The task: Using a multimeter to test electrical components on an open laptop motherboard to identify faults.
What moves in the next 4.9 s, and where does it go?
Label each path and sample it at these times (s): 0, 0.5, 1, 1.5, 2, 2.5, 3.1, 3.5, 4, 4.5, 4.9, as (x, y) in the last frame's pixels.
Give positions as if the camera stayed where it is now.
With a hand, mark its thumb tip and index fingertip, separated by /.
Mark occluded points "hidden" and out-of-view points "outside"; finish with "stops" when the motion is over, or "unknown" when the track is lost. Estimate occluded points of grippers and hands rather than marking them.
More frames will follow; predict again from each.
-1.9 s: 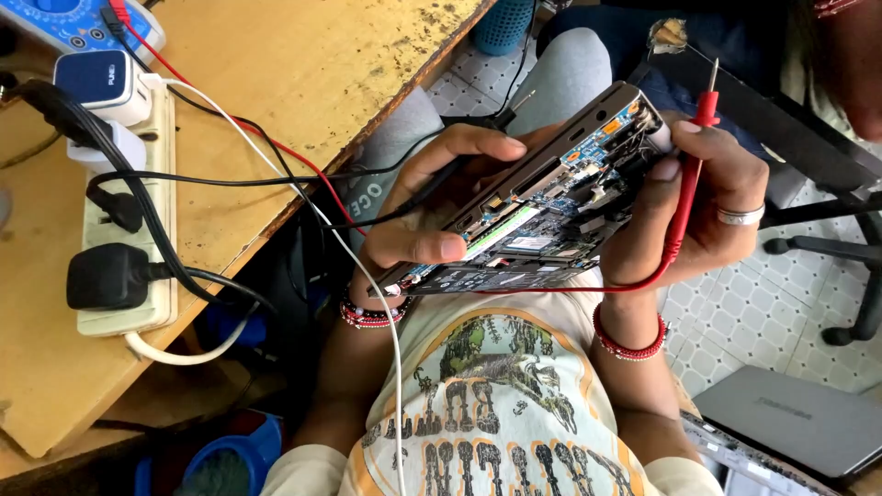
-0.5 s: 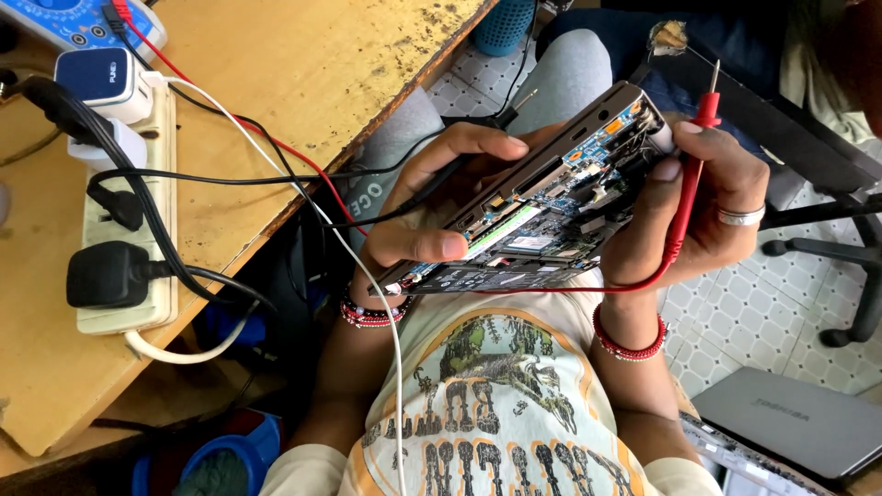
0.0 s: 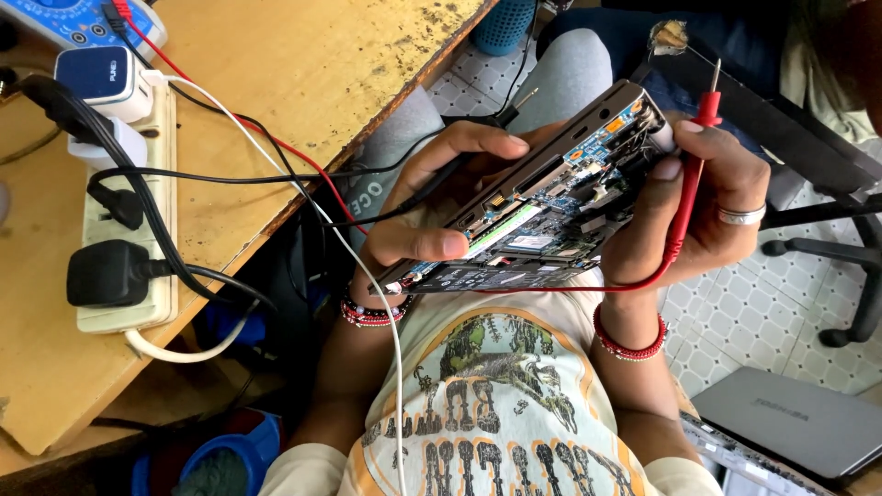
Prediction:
left hand: (462, 246)/(517, 150) (460, 245)/(515, 150) (462, 246)/(516, 153) (460, 244)/(515, 149) (461, 244)/(519, 125) (460, 245)/(517, 136) stops

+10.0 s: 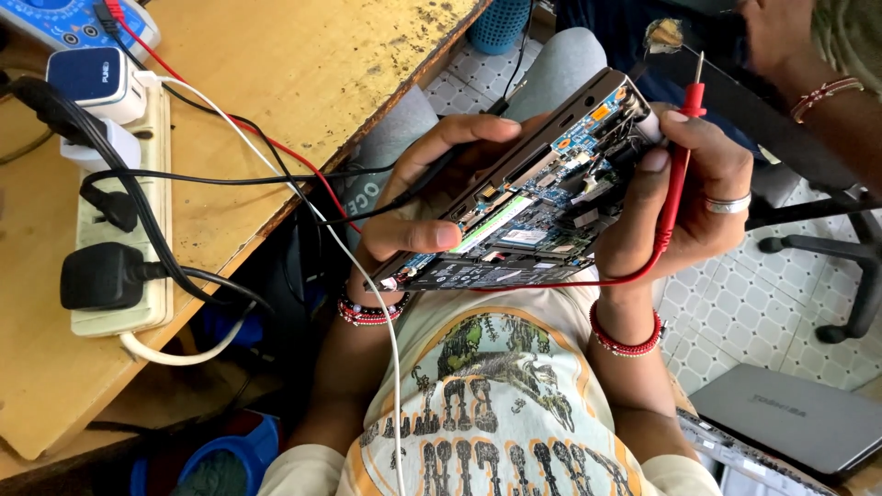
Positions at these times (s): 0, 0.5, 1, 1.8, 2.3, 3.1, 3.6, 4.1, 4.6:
open laptop with exposed motherboard: (531, 203) (530, 202) (530, 203) (529, 200) (530, 200) (535, 201) (531, 204) (556, 188) (560, 199)
red multimeter probe: (682, 143) (681, 142) (680, 143) (679, 142) (681, 142) (681, 143) (681, 145) (713, 317) hidden
left hand: (453, 237)/(509, 129) (452, 235)/(507, 127) (454, 234)/(509, 128) (453, 233)/(504, 126) (454, 234)/(505, 127) (454, 233)/(505, 128) (454, 235)/(505, 130) (464, 219)/(507, 116) (465, 227)/(508, 125)
right hand: (665, 152)/(675, 129) (665, 151)/(673, 127) (663, 153)/(673, 130) (665, 150)/(671, 123) (663, 151)/(673, 128) (665, 152)/(673, 131) (662, 153)/(671, 130) (712, 422)/(690, 328) outside/(753, 481)

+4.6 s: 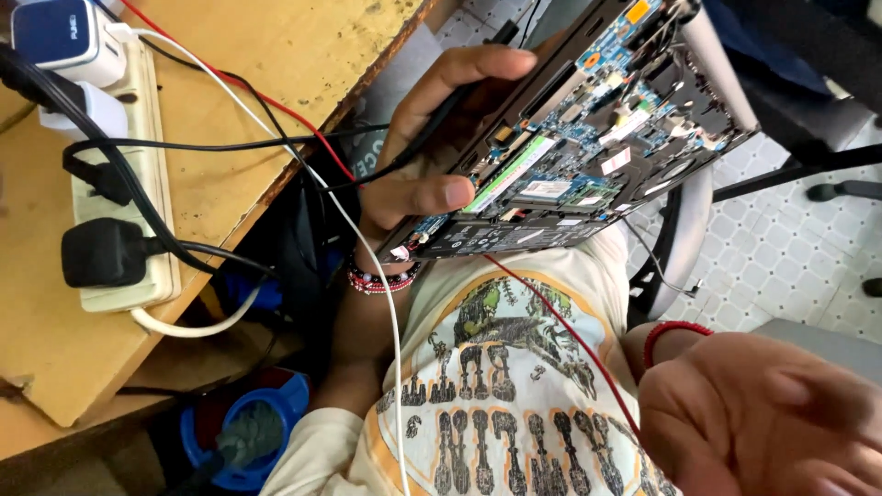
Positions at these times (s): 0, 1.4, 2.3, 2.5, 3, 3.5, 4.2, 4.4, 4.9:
open laptop with exposed motherboard: (576, 152) (583, 136) (573, 171) (578, 175) (526, 165) (479, 172) (495, 152) (504, 132) (515, 101)
red multimeter probe: hidden (655, 392) (783, 129) (768, 142) (705, 118) (632, 130) (661, 108) (680, 38) outside
black multimeter probe: (455, 99) (459, 85) (467, 122) (484, 125) (417, 153) (357, 180) (358, 170) (353, 167) (347, 176)
left hand: (466, 189)/(514, 65) (471, 177)/(514, 57) (469, 221)/(532, 107) (482, 233)/(558, 114) (437, 204)/(505, 114) (364, 239)/(425, 152) (355, 174)/(417, 139) (352, 167)/(406, 145) (362, 158)/(403, 152)
right hand: outside/(790, 463) (599, 399)/(569, 371) (764, 115)/(804, 19) (771, 110)/(742, 50) (694, 72)/(663, 19) (622, 68)/(605, 17) (648, 34)/(626, 1) (639, 10)/outside outside

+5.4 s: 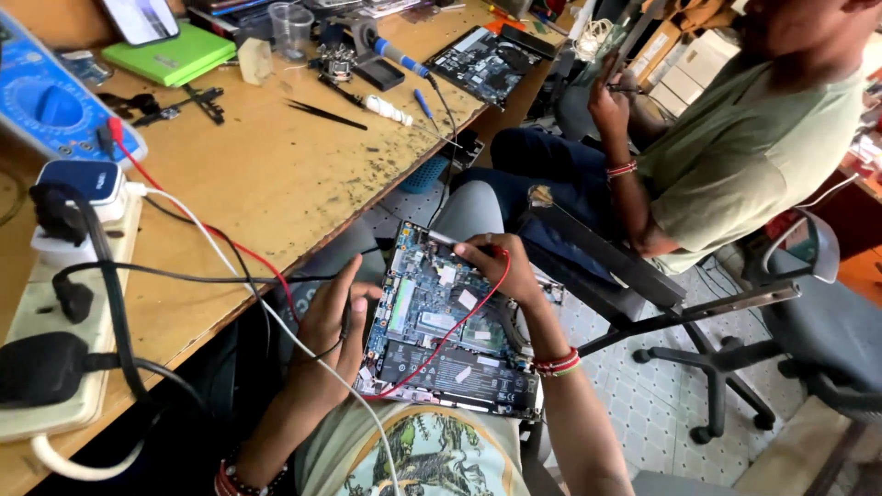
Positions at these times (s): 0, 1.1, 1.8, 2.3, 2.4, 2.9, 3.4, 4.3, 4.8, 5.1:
open laptop with exposed motherboard: (455, 325) (421, 313) stops
red multimeter probe: (485, 249) (454, 267) (429, 280) (478, 276) (455, 281) (444, 277) (473, 451) (448, 255) (455, 257) (451, 262)
black multimeter probe: (346, 317) (403, 274) (391, 268) (480, 226) (437, 245) (405, 271) (372, 255) (394, 264) (409, 263) (386, 275)
left hand: (357, 303)/(353, 254) (412, 272)/(417, 259) (409, 273)/(402, 263) (413, 280)/(411, 245) (416, 277)/(412, 246) (411, 271)/(416, 266) (391, 264)/(395, 275) (402, 261)/(416, 252) (432, 266)/(440, 254) (403, 271)/(408, 270)
right hand: (453, 248)/(459, 258) (437, 252)/(427, 242) (409, 271)/(404, 268) (456, 245)/(462, 249) (421, 266)/(433, 272) (419, 284)/(418, 272) (476, 414)/(426, 400) (433, 249)/(436, 245) (433, 249)/(430, 239) (426, 255)/(426, 248)

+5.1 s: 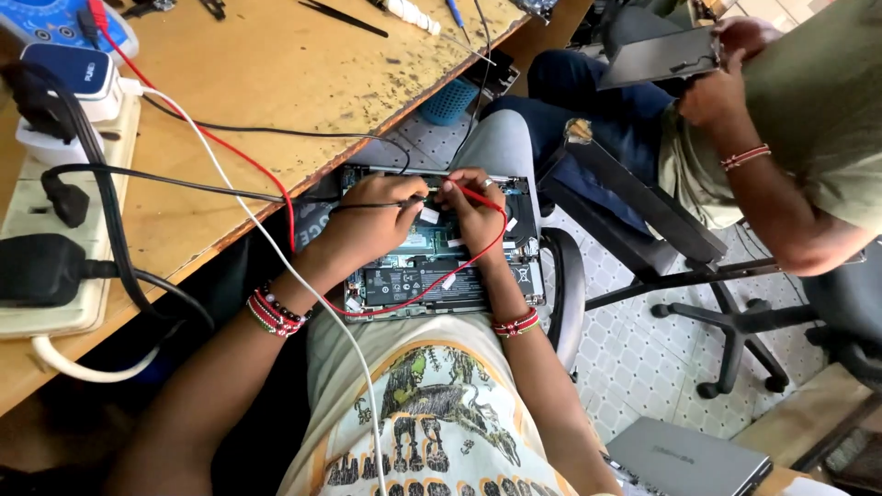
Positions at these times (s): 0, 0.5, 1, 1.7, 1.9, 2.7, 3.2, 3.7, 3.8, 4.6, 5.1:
black multimeter probe: (402, 203) (403, 216) (412, 215) (420, 219) (421, 222) (414, 228) (418, 232) (420, 232) (419, 232) (415, 224) (415, 223)
left hand: (420, 199)/(426, 198) (417, 214)/(427, 211) (423, 220)/(431, 216) (426, 218)/(433, 210) (427, 219)/(438, 211) (423, 222)/(440, 215) (430, 229)/(434, 229) (432, 229)/(437, 229) (434, 229)/(439, 228) (427, 224)/(432, 211) (426, 227)/(433, 213)
right hand: (446, 185)/(447, 178) (436, 187)/(435, 203) (430, 190)/(433, 194) (432, 191)/(434, 183) (433, 190)/(433, 186) (435, 193)/(444, 192) stops

